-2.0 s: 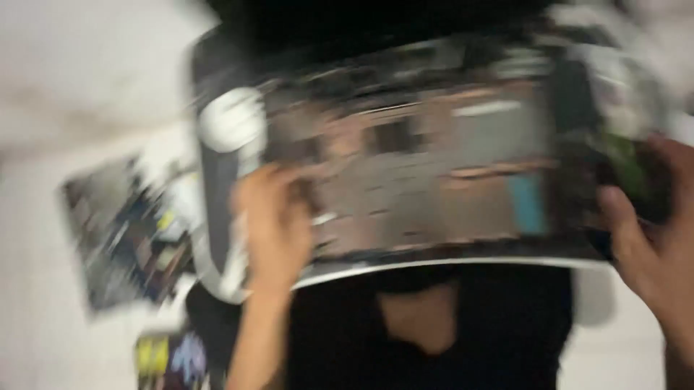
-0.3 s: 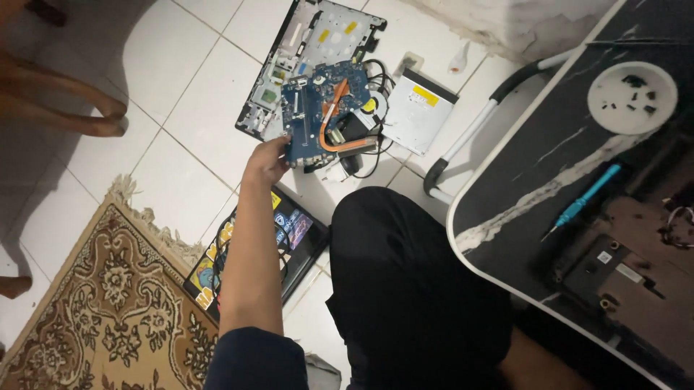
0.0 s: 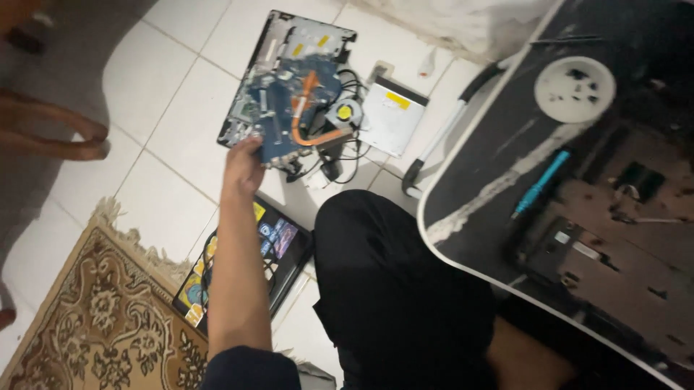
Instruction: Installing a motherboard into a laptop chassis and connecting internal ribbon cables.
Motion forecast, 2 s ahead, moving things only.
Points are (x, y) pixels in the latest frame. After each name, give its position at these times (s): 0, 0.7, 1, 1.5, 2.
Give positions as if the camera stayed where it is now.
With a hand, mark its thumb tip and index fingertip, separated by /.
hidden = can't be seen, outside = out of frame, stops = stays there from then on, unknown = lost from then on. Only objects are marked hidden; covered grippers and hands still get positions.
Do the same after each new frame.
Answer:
blue motherboard with copper heat pipe: (293, 110) (559, 142) outside outside outside
left hand: (257, 143)/(260, 139) (453, 233)/(446, 184) (635, 304)/(624, 286) (636, 299)/(625, 285) (665, 324)/(654, 298)

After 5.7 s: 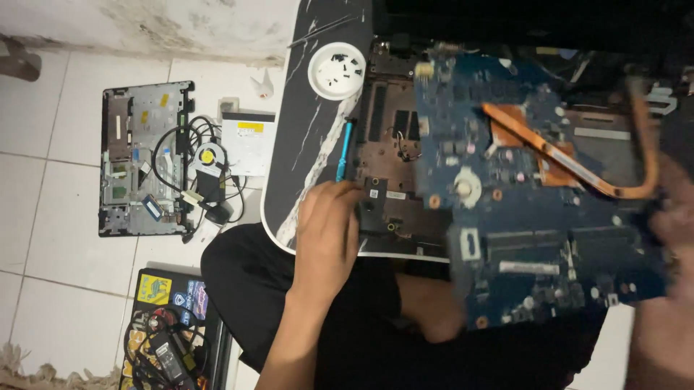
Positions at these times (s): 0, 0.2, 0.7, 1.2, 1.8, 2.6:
blue motherboard with copper heat pipe: hidden (542, 173) (481, 170) (471, 172) (465, 162) (457, 156)
left hand: (357, 214)/(362, 195) (370, 212)/(382, 188) (358, 189)/(388, 151) (389, 201)/(392, 173) (382, 194)/(388, 164) (375, 192)/(379, 168)

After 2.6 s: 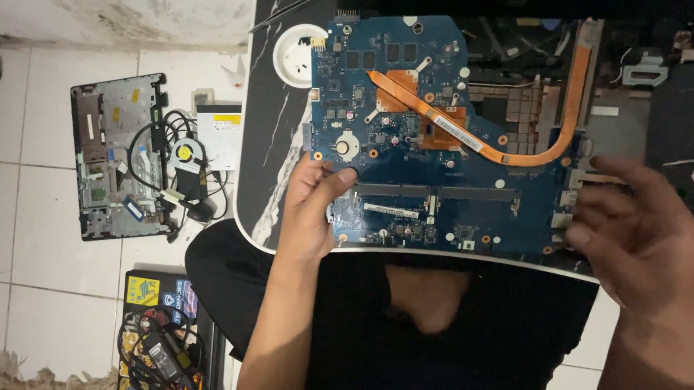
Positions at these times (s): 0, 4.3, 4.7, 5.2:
blue motherboard with copper heat pipe: (434, 141) (443, 154) (437, 159) (414, 196)
left hand: (349, 183)/(351, 157) (356, 207)/(352, 148) (349, 208)/(347, 148) (237, 227)/(280, 169)
right hand: (582, 231)/(605, 158) (465, 298)/(477, 237) (429, 269)/(415, 251) (408, 304)/(408, 294)

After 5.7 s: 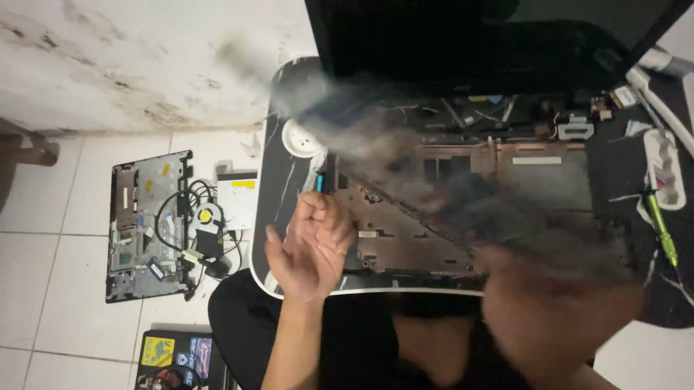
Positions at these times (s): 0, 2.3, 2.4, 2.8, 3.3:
blue motherboard with copper heat pipe: (445, 190) (627, 148) (631, 160) (627, 180) (619, 216)
left hand: (267, 225)/(319, 207) (390, 242)/(395, 234) (396, 250)/(401, 238) (471, 296)/(458, 233) (478, 232)/(463, 192)
right hand: (483, 265)/(522, 260) (667, 261)/(685, 267) (670, 266)/(668, 257) unknown

